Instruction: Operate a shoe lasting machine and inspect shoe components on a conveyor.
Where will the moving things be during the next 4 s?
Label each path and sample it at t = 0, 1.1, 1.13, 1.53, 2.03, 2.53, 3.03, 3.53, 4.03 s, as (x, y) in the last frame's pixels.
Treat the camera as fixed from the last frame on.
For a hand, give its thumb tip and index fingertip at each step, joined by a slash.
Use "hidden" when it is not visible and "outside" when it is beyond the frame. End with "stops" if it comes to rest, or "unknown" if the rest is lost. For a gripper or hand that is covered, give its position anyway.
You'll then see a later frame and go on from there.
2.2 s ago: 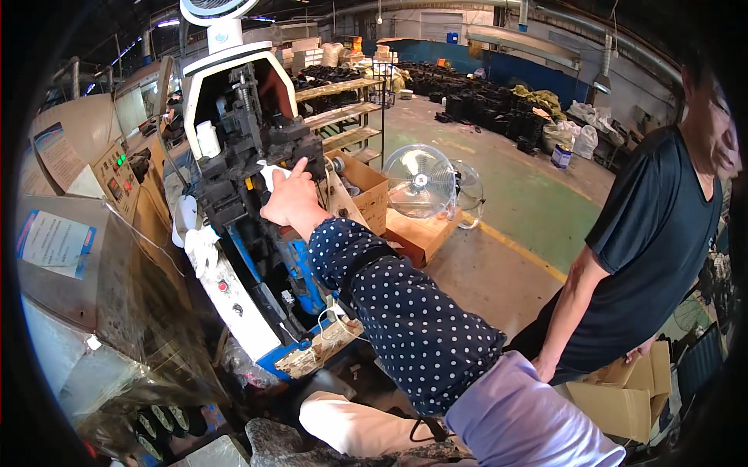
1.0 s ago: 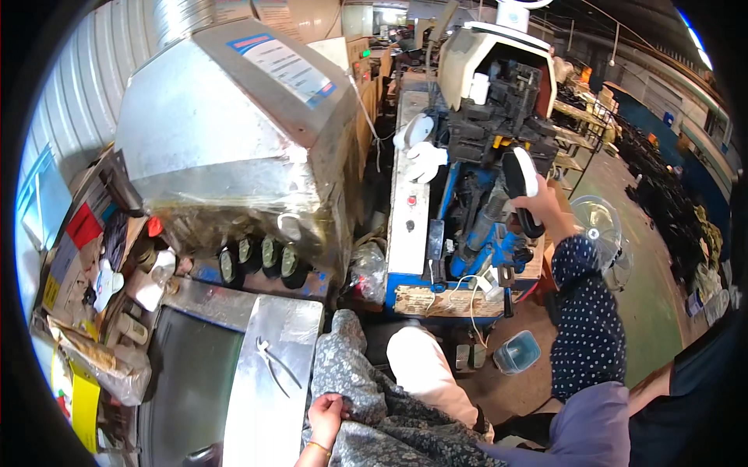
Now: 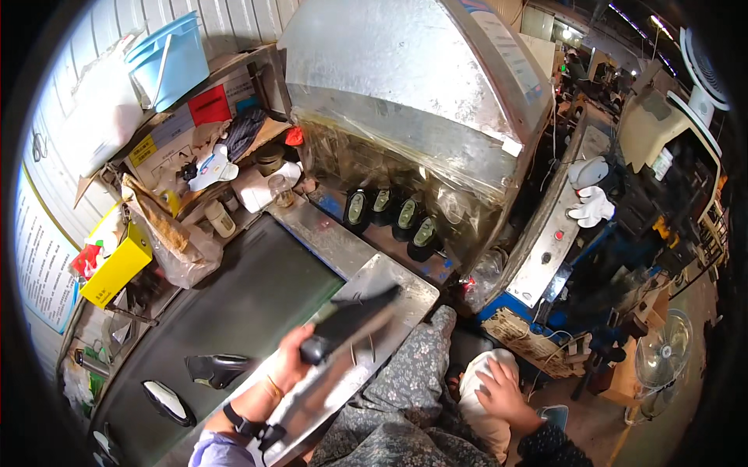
black shoe on last with white insole: (349, 321) (336, 196) stops
black shoe on last with white insole: (217, 370) (217, 370) (215, 370) (223, 343) (411, 389) (399, 392) (417, 371) (411, 364) (411, 373)
left hand: (309, 325)/(315, 330) (253, 342)/(228, 321) (246, 348)/(218, 334) (227, 339)/(230, 338) (383, 410)/(385, 365) (408, 341)/(404, 338) (405, 343)/(402, 338) (412, 359)/(407, 344) (412, 354)/(414, 332)
right hand: (479, 393)/(479, 376) (449, 381)/(448, 375) (449, 381)/(448, 375) (450, 378)/(449, 375) (432, 337)/(439, 324) (419, 345)/(421, 336) (424, 341)/(423, 336) (411, 347)/(408, 333) (421, 379)/(423, 370)

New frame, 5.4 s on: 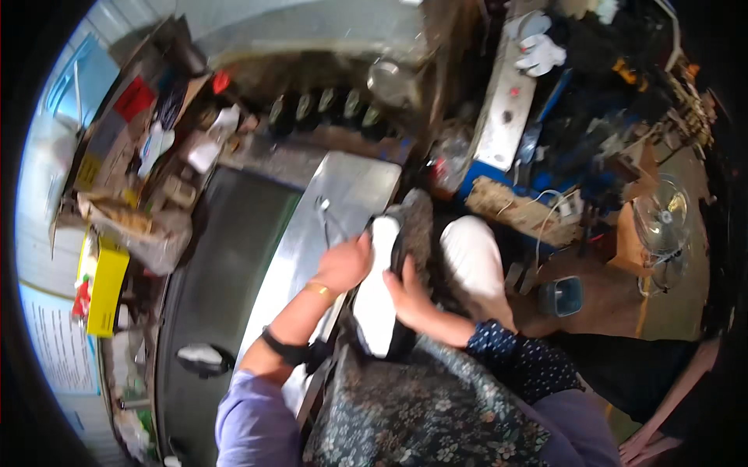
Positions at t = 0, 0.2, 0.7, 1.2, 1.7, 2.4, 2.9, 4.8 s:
black shoe on last with white insole: (381, 286) (383, 289) (378, 255) (627, 128) (633, 116) (629, 101) (626, 80) (635, 138)
black shoe on last with white insole: (205, 360) (205, 360) (205, 360) (205, 360) (205, 360) (205, 360) (204, 332) (427, 283)
left hand: (366, 244)/(361, 252) (362, 281)/(356, 280) (334, 235)/(364, 227) (404, 304)/(405, 293) (405, 310)/(406, 306) (355, 293)/(355, 285) (221, 331)/(223, 340) (412, 244)/(406, 211)
right hand: (386, 275)/(406, 257) (390, 274)/(405, 262) (387, 259)/(388, 218) (606, 178)/(630, 140) (614, 150)/(624, 121) (624, 121)/(632, 102) (612, 106)/(609, 88) (418, 222)/(423, 222)

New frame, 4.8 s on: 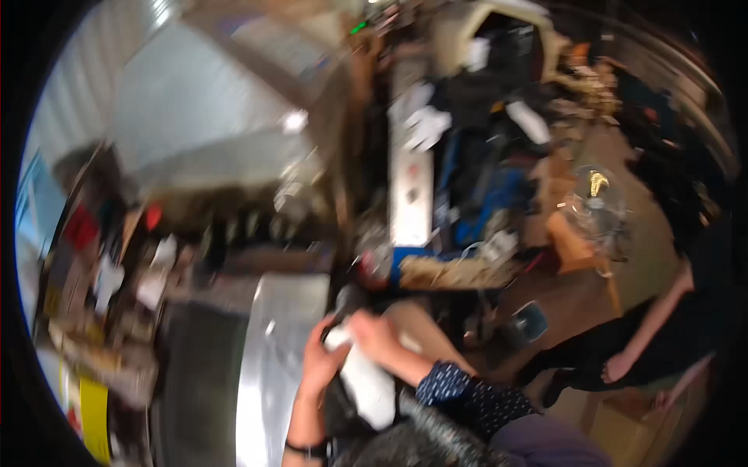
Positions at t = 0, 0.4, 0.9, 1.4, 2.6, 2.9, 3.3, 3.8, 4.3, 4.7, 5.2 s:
black shoe on last with white insole: (527, 123) (527, 123) (527, 123) (527, 123) (527, 123) (527, 123) (527, 123) (527, 123) (540, 147) (343, 337) (350, 391)
black shoe on last with white insole: (362, 379) (361, 384) (365, 391) (371, 377) (333, 398) (313, 397) (311, 401) (280, 401) (293, 409) (293, 409) (256, 395)
left hand: (349, 346)/(334, 319) (343, 346)/(318, 321) (332, 356)/(309, 335) (337, 346)/(326, 327) (294, 359)/(311, 343) (310, 354)/(306, 366) (327, 386)/(304, 372) (298, 426)/(249, 404) (330, 412)/(319, 398) (306, 336)/(340, 313) (271, 408)/(264, 397)
right hand: (347, 325)/(353, 323) (332, 321)/(340, 317) (322, 340)/(316, 331) (369, 359)/(377, 367) (364, 376)/(361, 359) (337, 382)/(355, 357) (346, 374)/(348, 353) (429, 224)/(427, 219) (514, 189)/(524, 154) (386, 407)/(386, 325) (380, 379)/(368, 377)

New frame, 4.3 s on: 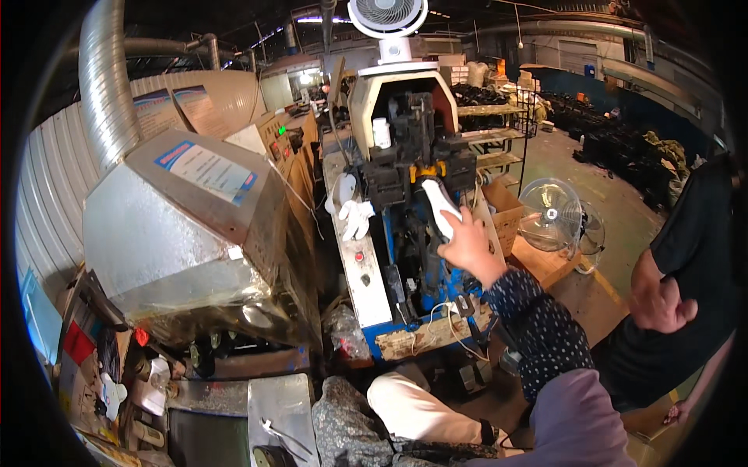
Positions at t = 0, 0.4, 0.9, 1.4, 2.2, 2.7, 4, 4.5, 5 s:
black shoe on last with white insole: (442, 210) (318, 416) (354, 461) (255, 365) stops
black shoe on last with white insole: (272, 458) (272, 458) outside outside (420, 219) (425, 209) (453, 208) (409, 215) (407, 198)
left hand: outside (290, 421)/(317, 398) outside outside outside (346, 465)/(352, 462) (349, 454)/(357, 454) (349, 462)/(351, 457) outside
right hand: (445, 248)/(446, 211) (370, 466)/(347, 401) (373, 446)/(364, 446) (273, 438)/(270, 434) (442, 254)/(439, 213) (442, 242)/(434, 212) (447, 252)/(448, 217) (435, 238)/(434, 206) (438, 207)/(431, 192)

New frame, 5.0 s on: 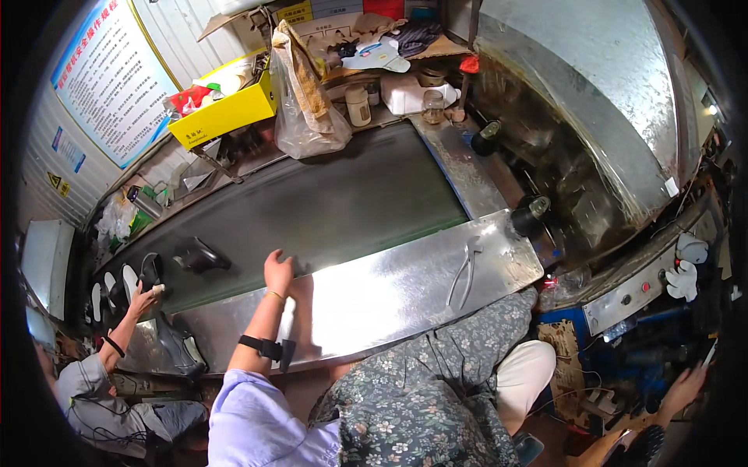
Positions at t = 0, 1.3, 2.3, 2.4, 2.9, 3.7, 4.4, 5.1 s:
black shoe on last with white insole: (706, 356) (679, 393) stops
black shoe on last with white insole: (181, 347) (223, 332) (491, 365) (491, 364) (490, 361) (480, 366) (497, 350) (509, 339)
left hand: (297, 258)/(287, 248) (225, 334)/(228, 332) (500, 317)/(497, 306) (502, 315)/(498, 306) (512, 308)/(497, 303) (500, 341)/(507, 305) (509, 337)/(516, 308) (511, 338)/(519, 313)
right hand: (685, 373)/(697, 363) (532, 378)/(533, 377) (514, 320)/(519, 305) (514, 318)/(518, 305) (528, 310)/(528, 315) (501, 311)/(501, 301) (506, 336)/(514, 319) (503, 366)/(500, 363)

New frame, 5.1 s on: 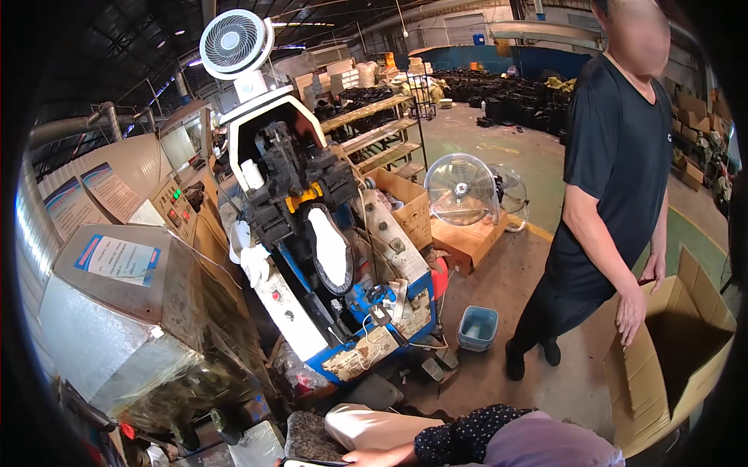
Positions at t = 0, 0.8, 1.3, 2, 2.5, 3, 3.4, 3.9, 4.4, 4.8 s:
black shoe on last with white insole: (330, 249) (330, 249) (330, 249) (330, 249) (330, 249) (330, 249) (330, 249) (317, 236) (260, 349) outside
black shoe on last with white insole: (313, 463) outside outside outside outside outside outside outside stops
left hand: outside/(287, 462) outside/(293, 465) outside/(293, 462) outside outside outside outside outside (294, 463)/(289, 448) outside
right hand: (342, 459)/(346, 457) outside outside outside/(333, 462) outside outside outside/(319, 466) (317, 267)/(324, 229) (309, 393)/(284, 333) (365, 460)/(360, 466)

